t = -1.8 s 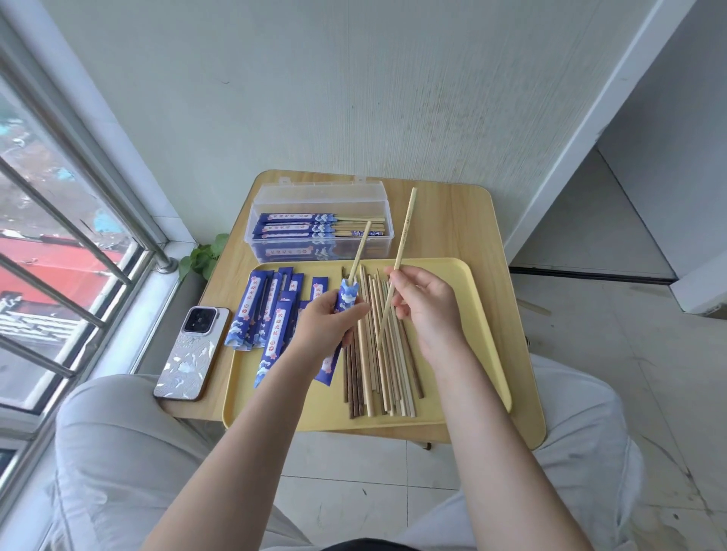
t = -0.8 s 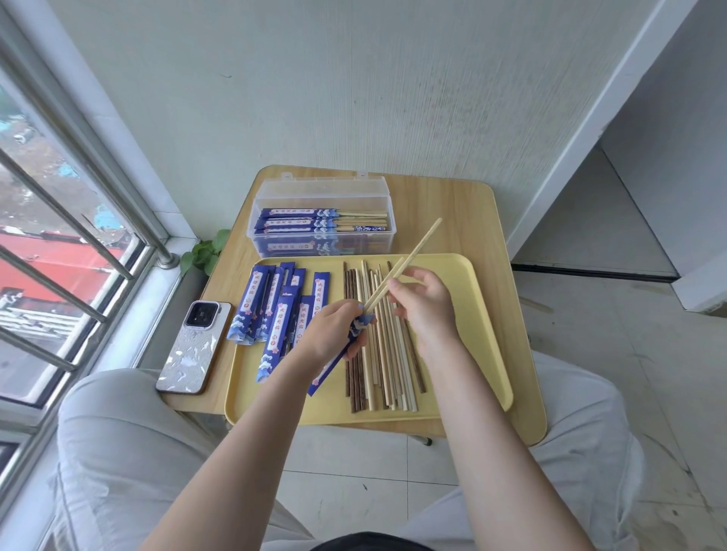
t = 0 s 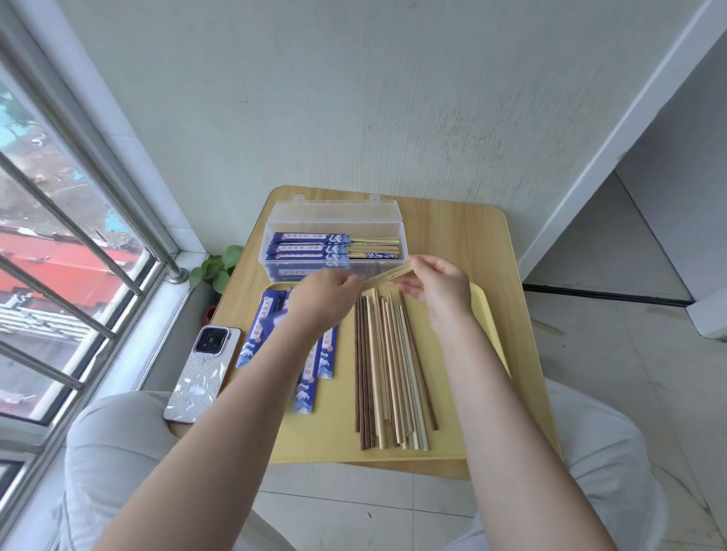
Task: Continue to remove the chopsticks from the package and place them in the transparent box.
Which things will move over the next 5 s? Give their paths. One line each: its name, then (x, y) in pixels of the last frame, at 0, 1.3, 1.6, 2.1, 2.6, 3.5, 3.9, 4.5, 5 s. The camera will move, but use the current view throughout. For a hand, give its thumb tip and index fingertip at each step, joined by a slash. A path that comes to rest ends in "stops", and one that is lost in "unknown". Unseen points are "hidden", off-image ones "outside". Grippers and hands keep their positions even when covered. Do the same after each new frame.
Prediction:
blue paper chopstick sleeve: (328, 347) (328, 347) (328, 347) (319, 321) (328, 300) (346, 367) (347, 371) (339, 372) (340, 379)
light bamboo chopstick: (358, 286) (340, 241) (341, 235) hidden hidden hidden hidden hidden hidden
light bamboo chopstick: (363, 286) (343, 244) (344, 238) hidden hidden hidden hidden hidden hidden
light bamboo chopstick: hidden hidden hidden hidden hidden (390, 355) (398, 353) (430, 280) (440, 283)
left hand: (349, 278)/(349, 299) (334, 250)/(320, 239) (335, 252)/(322, 229) (307, 322)/(306, 327) (319, 320)/(306, 289) (364, 333)/(344, 358) (369, 335)/(359, 359) (365, 354)/(365, 354) (368, 358)/(369, 357)
right hand: (411, 264)/(408, 264) (351, 250)/(370, 240) (362, 249)/(365, 245) (330, 340)/(338, 332) (360, 308)/(363, 309) (389, 356)/(400, 354) (394, 345)/(397, 343) (432, 279)/(422, 286) (443, 278)/(433, 288)

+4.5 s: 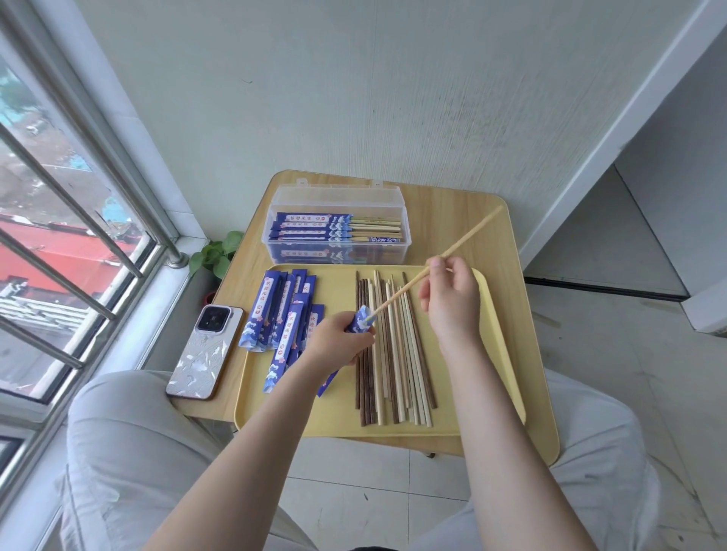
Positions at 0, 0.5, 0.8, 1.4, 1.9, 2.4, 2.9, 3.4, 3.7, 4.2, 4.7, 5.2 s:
blue paper chopstick sleeve: (344, 350) (345, 355) (351, 353) (343, 364) (340, 362) (341, 369) (347, 370) (353, 369) (353, 366) (347, 359) (300, 269) (316, 219)
light bamboo chopstick: (435, 262) (445, 266) (373, 307) (350, 321) (355, 320) (362, 325) (372, 332) (379, 331) (381, 323) (374, 318) (350, 255) (350, 219)
light bamboo chopstick: hidden hidden hidden (381, 341) (393, 318) (416, 268) (429, 270) (416, 281) (386, 305) (372, 313) (350, 252) (350, 216)
left hand: (368, 336)/(368, 336) (371, 340)/(371, 340) (374, 337)/(376, 339) (363, 332)/(355, 341) (361, 337)/(360, 338) (354, 325)/(364, 334) (362, 330)/(374, 343) (374, 327)/(385, 342) (377, 320)/(382, 331) (365, 320)/(368, 326) (346, 237)/(358, 243) (342, 234)/(329, 212)
right hand: (437, 261)/(427, 269) (448, 261)/(437, 271) (380, 296)/(384, 292) (375, 344)/(382, 347) (392, 311)/(387, 300) (420, 264)/(407, 271) (431, 265)/(422, 274) (409, 282)/(420, 281) (375, 299)/(380, 309) (396, 282)/(408, 278) (417, 239)/(400, 234) (413, 215)/(402, 211)

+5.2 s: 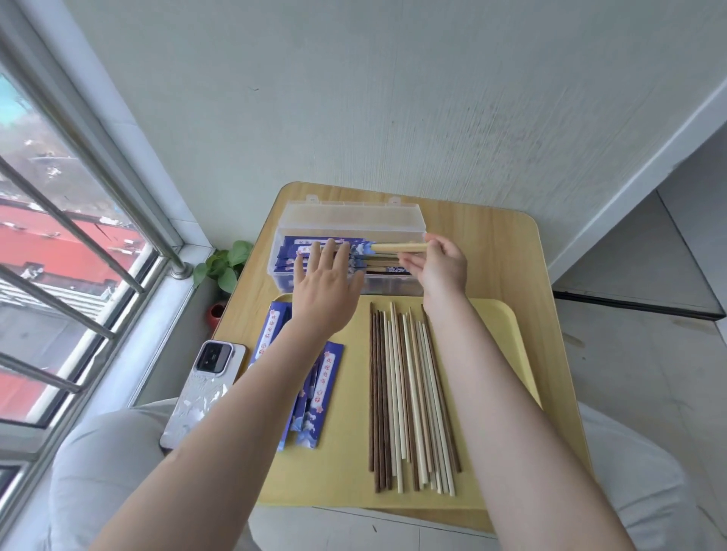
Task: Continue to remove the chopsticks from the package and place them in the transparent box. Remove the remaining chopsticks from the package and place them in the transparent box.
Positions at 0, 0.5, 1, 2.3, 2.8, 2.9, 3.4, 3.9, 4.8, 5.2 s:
blue paper chopstick sleeve: (320, 393) (320, 393) (320, 393) (313, 404) (333, 385) (341, 374) (368, 347) (366, 410) (363, 414) (365, 419)
light bamboo chopstick: hidden hidden hidden hidden hidden hidden hidden hidden (423, 378) (430, 346)
left hand: (356, 267)/(342, 239) (363, 261)/(336, 239) (353, 263)/(344, 256) (312, 362)/(323, 344) (320, 355)/(333, 352) (341, 352)/(349, 363) (362, 343)/(359, 362) (387, 370)/(381, 384) (379, 379)/(375, 386) (372, 356)/(383, 364)
right hand: (436, 246)/(424, 239) (406, 256)/(399, 259) (399, 265)/(395, 265) (324, 385)/(336, 343) (356, 349)/(359, 344) (359, 341)/(369, 328) (404, 340)/(404, 344) (426, 358)/(423, 373) (425, 376)/(418, 366) (424, 347)/(415, 343)

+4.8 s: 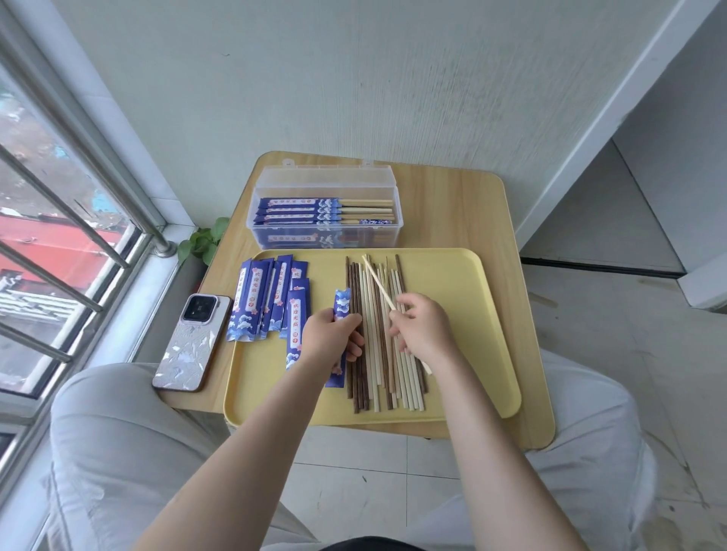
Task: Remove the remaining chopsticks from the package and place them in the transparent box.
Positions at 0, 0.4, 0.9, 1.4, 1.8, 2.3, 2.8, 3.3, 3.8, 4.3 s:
blue paper chopstick sleeve: (338, 337) (339, 333) (335, 366) (340, 362) (343, 364) (339, 362) (336, 365) (336, 366) (334, 335) (341, 342)
light bamboo chopstick: (396, 314) (397, 273) (439, 268) (434, 270) (380, 309) (356, 313) (337, 323) (338, 321) (329, 282) (352, 289)
light bamboo chopstick: hidden hidden hidden hidden hidden hidden (388, 329) (389, 318) (345, 296) (423, 276)
left hand: (357, 318)/(353, 327) (347, 294)/(359, 302) (352, 336)/(364, 350) (356, 331)/(368, 344) (364, 322)/(376, 335) (357, 317)/(367, 324) (336, 322)/(347, 325) (337, 321)/(348, 324) (330, 287)/(346, 287) (350, 295)/(364, 300)
right hand: (398, 312)/(391, 303) (391, 275)/(384, 272) (447, 256)/(433, 266) (436, 262)/(425, 272) (394, 282)/(402, 277) (389, 303)/(384, 302) (380, 329)/(389, 317) (389, 317)/(395, 322) (388, 315)/(383, 307) (425, 274)/(412, 276)

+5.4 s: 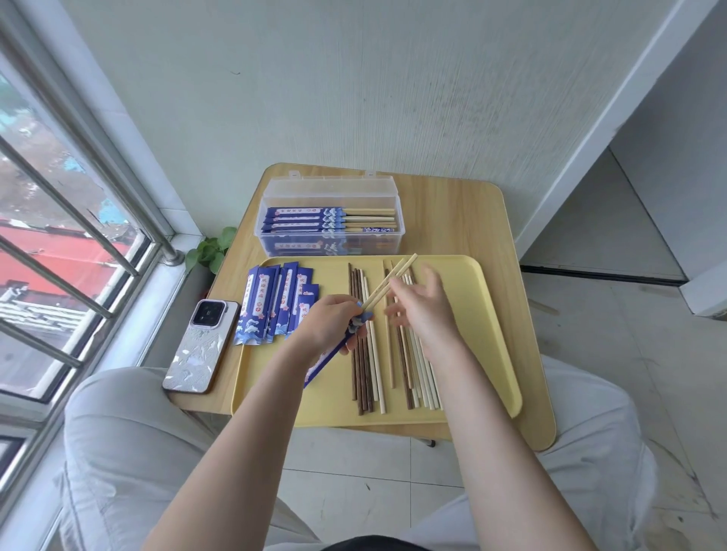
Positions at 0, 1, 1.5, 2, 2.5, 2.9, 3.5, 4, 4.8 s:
blue paper chopstick sleeve: (335, 350) (316, 222) (305, 222) stops
blue paper chopstick sleeve: (257, 304) (257, 304) (257, 304) (261, 295) (265, 285) (264, 294) (333, 291) (353, 307) (327, 345)
light bamboo chopstick: (360, 309) (348, 213) (337, 220) (338, 219) (338, 219) (338, 219) (338, 219) (338, 219) hidden
light bamboo chopstick: (366, 309) (350, 216) (339, 222) (338, 223) (338, 223) (338, 223) (338, 223) (338, 223) hidden
left hand: (353, 312)/(366, 324) (325, 218)/(314, 197) (333, 233)/(317, 215) (271, 288)/(268, 272) (253, 312)/(258, 290) (238, 303)/(246, 276) (309, 281)/(307, 278) (368, 303)/(369, 306) (325, 299)/(349, 318)
right hand: (391, 279)/(409, 263) (409, 199)/(410, 198) (401, 202)/(389, 200) (298, 283)/(310, 264) (280, 325)/(304, 280) (283, 326)/(304, 279) (353, 295)/(352, 289) (380, 294)/(378, 291) (385, 326)/(386, 331)

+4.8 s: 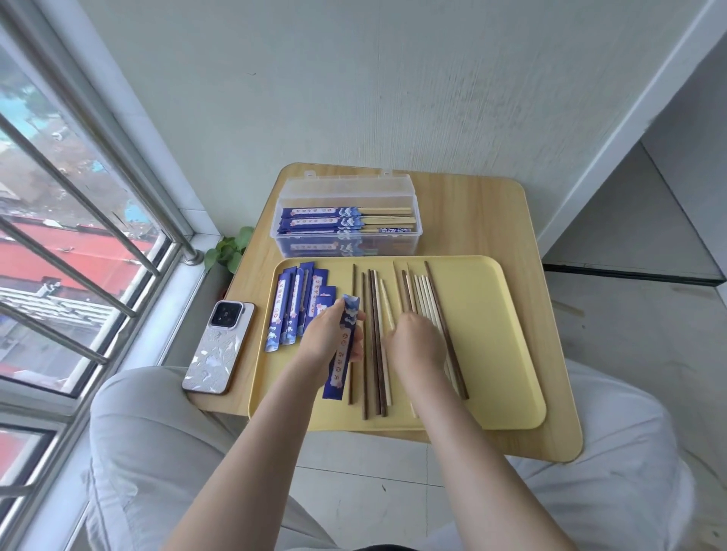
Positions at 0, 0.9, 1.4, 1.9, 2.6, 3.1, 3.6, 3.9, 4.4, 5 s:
blue paper chopstick sleeve: (342, 347) (347, 357) (344, 329) (354, 333) (340, 355) (347, 353) (336, 357) (333, 362) (331, 355) (334, 336)
light bamboo chopstick: (396, 342) (400, 343) (377, 309) (432, 282) (441, 275) (372, 305) (357, 314) (351, 319) (350, 309) (327, 284)
light bamboo chopstick: (383, 340) (383, 340) (383, 340) (383, 340) (383, 340) (383, 340) (383, 340) (386, 339) (384, 322) (360, 292)
left hand: (340, 302)/(365, 322) (349, 313)/(370, 333) (335, 282)/(366, 287) (351, 287)/(381, 299) (356, 311)/(368, 345) (357, 310)/(371, 339) (345, 313)/(361, 331) (341, 320)/(353, 333) (340, 311)/(356, 323) (330, 292)/(351, 289)
right hand: (401, 329)/(402, 335) (403, 339)/(410, 346) (391, 326)/(389, 319) (424, 283)/(417, 285) (454, 272)/(443, 274) (376, 301)/(376, 295) (390, 319)/(388, 309) (392, 336)/(393, 322) (387, 322)/(391, 329) (411, 288)/(410, 290)

